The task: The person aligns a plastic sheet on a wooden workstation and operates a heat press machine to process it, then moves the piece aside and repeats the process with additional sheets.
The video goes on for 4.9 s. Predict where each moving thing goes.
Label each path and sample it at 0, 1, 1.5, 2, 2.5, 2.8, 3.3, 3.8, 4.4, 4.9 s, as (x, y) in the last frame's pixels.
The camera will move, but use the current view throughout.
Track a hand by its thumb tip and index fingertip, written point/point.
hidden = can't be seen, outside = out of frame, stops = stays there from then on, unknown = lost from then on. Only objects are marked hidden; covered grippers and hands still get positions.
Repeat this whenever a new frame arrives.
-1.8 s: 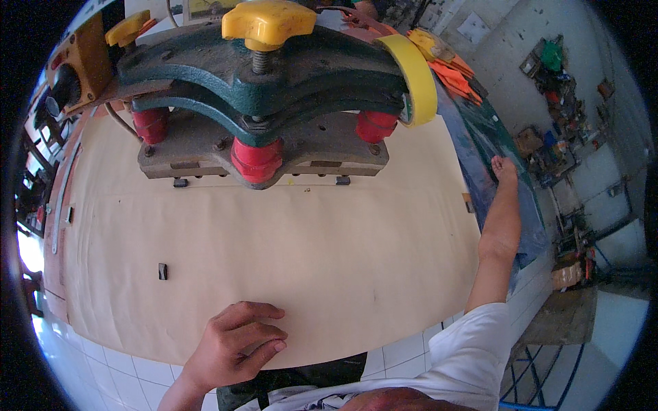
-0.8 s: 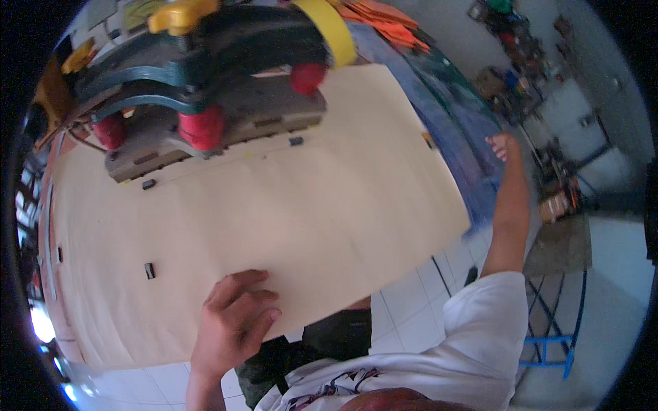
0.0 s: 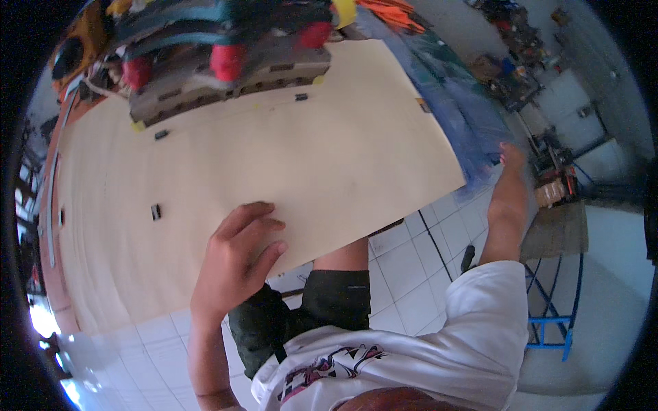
clear plastic sheet: (473, 128) (502, 106) (485, 121) (477, 122) (487, 116) (493, 104) (504, 90) (412, 139) (277, 227) (286, 222)
left hand: (280, 245)/(277, 229) (285, 243)/(283, 228) (281, 244)/(279, 226) (282, 241)/(279, 226) (280, 242)/(276, 228) (277, 246)/(273, 233) (274, 243)/(273, 231) (324, 328)/(319, 315) (297, 326)/(295, 313) (265, 318)/(266, 311)
right hand: (499, 143)/(500, 145) (557, 95)/(555, 95) (518, 146)/(522, 150) (513, 129)/(515, 136) (527, 112)/(524, 107) (537, 96)/(533, 88) (553, 63)/(547, 52) (473, 188)/(468, 175) (364, 263)/(359, 249) (366, 279)/(362, 267)

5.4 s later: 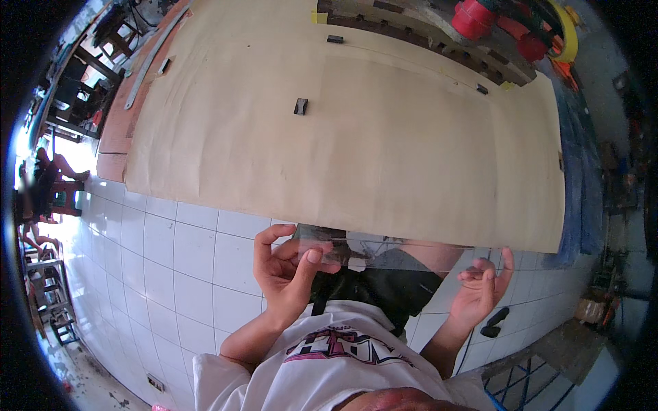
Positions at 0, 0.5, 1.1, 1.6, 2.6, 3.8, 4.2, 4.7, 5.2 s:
clear plastic sheet: (406, 164) (404, 147) (403, 156) (401, 147) (400, 143) (389, 145) stops
left hand: (311, 250)/(290, 226) (299, 228)/(273, 202) (296, 94)/(300, 84) (310, 76)/(321, 70) (315, 81)/(326, 73) (302, 71)/(309, 64) (302, 71)/(309, 62) (304, 74)/(318, 64) (300, 76)/(313, 65)
right hand: (490, 270)/(501, 248) (484, 258)/(492, 239) (518, 218)/(502, 189) (492, 139)/(487, 130) (496, 133)/(493, 133) (486, 125)/(486, 121) (483, 125)/(483, 120) (478, 141)/(487, 118) (475, 143)/(484, 115)

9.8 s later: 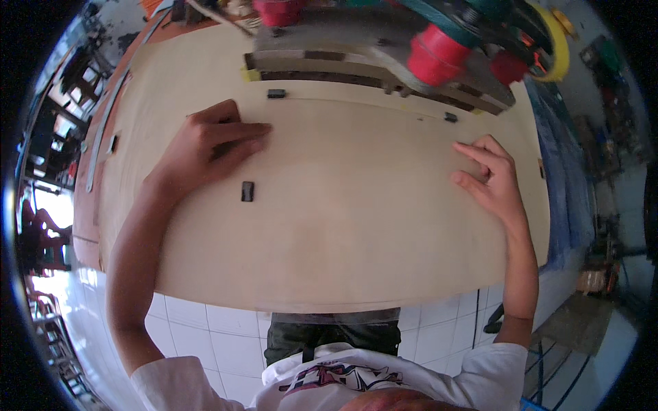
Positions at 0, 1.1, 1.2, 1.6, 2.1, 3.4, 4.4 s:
clear plastic sheet: (350, 200) (353, 205) (351, 206) (352, 203) (355, 203) (366, 202) (350, 201)
right hand: (457, 178)/(460, 143) (451, 176)/(456, 146) (451, 175)/(456, 146) (454, 175)/(456, 146) (457, 171)/(459, 141) (466, 164)/(465, 151) (464, 174)/(463, 155)

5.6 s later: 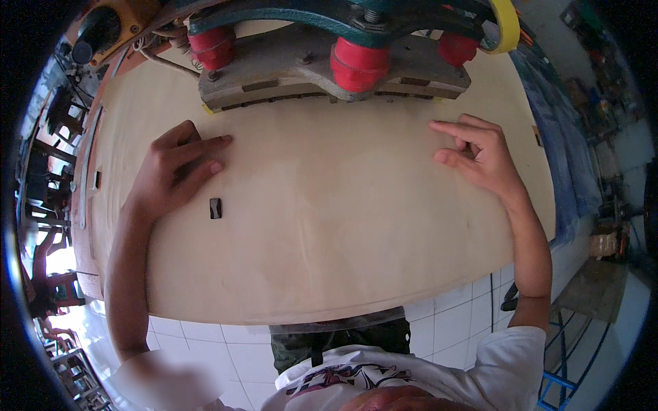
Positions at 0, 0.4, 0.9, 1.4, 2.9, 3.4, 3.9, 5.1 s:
clear plastic sheet: (329, 206) (327, 205) (328, 205) (326, 201) (335, 201) (337, 200) (339, 201) (343, 200)
left hand: (215, 166)/(220, 140) (213, 167)/(222, 140) (215, 167)/(219, 141) (216, 165)/(225, 140) (220, 165)/(228, 139) (221, 163)/(229, 139) (222, 165)/(230, 137) (201, 125)/(197, 120)
right hand: (441, 157)/(435, 125) (435, 158)/(431, 126) (435, 158)/(433, 125) (438, 156)/(435, 122) (441, 155)/(439, 122) (440, 155)/(438, 121) (441, 153)/(439, 122) (459, 128)/(478, 139)

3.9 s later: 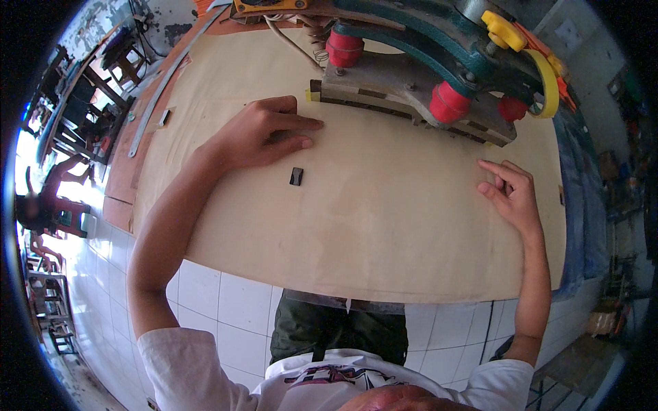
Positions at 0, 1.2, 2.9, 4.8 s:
left hand: (305, 144)/(317, 124) (289, 105)/(286, 100) (284, 87)/(284, 83) (276, 93)/(277, 90)
right hand: (479, 188)/(482, 162) (496, 171)/(510, 183) (535, 149)/(534, 151) (529, 148)/(537, 141)

